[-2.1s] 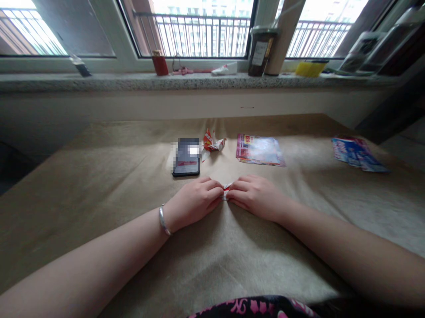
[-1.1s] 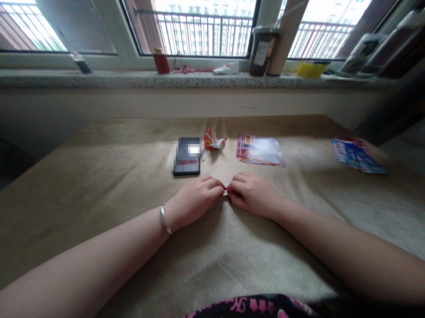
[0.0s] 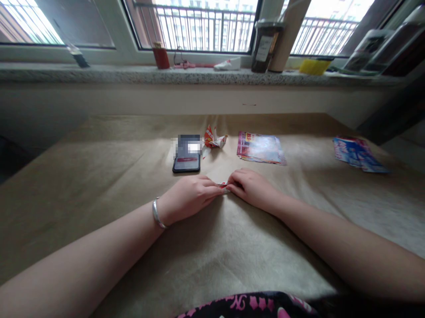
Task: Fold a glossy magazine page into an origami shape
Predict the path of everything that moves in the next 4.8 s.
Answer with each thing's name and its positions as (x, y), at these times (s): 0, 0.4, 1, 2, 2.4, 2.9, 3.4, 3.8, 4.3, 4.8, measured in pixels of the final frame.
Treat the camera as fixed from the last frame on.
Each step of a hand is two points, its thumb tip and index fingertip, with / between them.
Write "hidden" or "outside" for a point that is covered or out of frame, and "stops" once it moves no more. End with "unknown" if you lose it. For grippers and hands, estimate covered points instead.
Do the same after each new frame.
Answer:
left hand: (219, 194)/(226, 193) (219, 192)/(223, 190) (220, 192)/(220, 193) (218, 195)/(222, 192) (218, 193)/(223, 190) (220, 195)/(223, 191) (222, 195)/(219, 195) (221, 195)/(219, 196) (220, 195)/(216, 198) (217, 195)/(211, 198)
right hand: (228, 187)/(230, 188) (231, 190)/(232, 191) (232, 189)/(233, 190) (231, 188)/(232, 187) (231, 191)/(230, 192) (231, 189)/(231, 191) (233, 192)/(231, 194) (235, 192)/(236, 195) (237, 193)/(238, 196) (241, 193)/(239, 196)

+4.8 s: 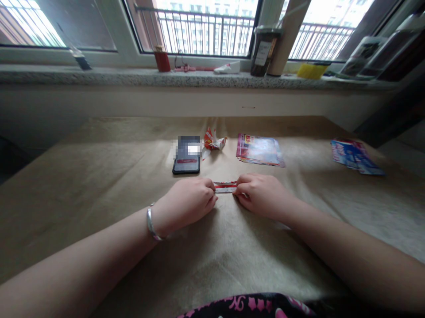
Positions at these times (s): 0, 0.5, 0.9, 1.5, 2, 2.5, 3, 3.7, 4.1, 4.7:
left hand: (216, 197)/(210, 200) (216, 197)/(209, 199) (216, 196)/(212, 197) (218, 197)/(215, 196) (220, 196)/(221, 193) (222, 195)/(224, 193) (220, 190)/(217, 194) (221, 188)/(220, 191) (221, 190)/(219, 191) (220, 189)/(221, 186)
right hand: (240, 195)/(238, 197) (241, 194)/(241, 196) (237, 195)/(237, 195) (237, 194)/(240, 197) (232, 194)/(235, 192) (229, 195)/(230, 192) (228, 190)/(230, 191) (227, 183)/(226, 185) (226, 183)/(227, 184) (227, 188)/(229, 186)

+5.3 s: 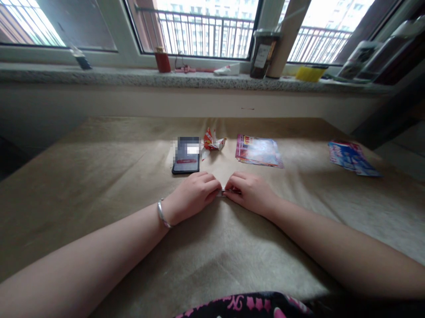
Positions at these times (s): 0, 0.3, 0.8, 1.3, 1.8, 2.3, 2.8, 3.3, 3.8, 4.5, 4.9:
right hand: (225, 192)/(229, 192) (226, 192)/(229, 193) (227, 192)/(231, 193) (229, 191)/(233, 193) (232, 192)/(236, 193) (234, 191)/(235, 191) (239, 190)/(240, 192) (241, 190)/(241, 192) (240, 189)/(234, 185) (232, 188)/(227, 190) (231, 187)/(228, 189)

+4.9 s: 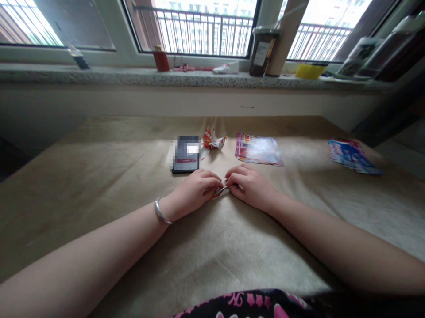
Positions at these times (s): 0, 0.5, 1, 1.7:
left hand: (218, 188)/(225, 189) (219, 190)/(224, 191) (222, 191)/(222, 192) (221, 204)/(226, 193)

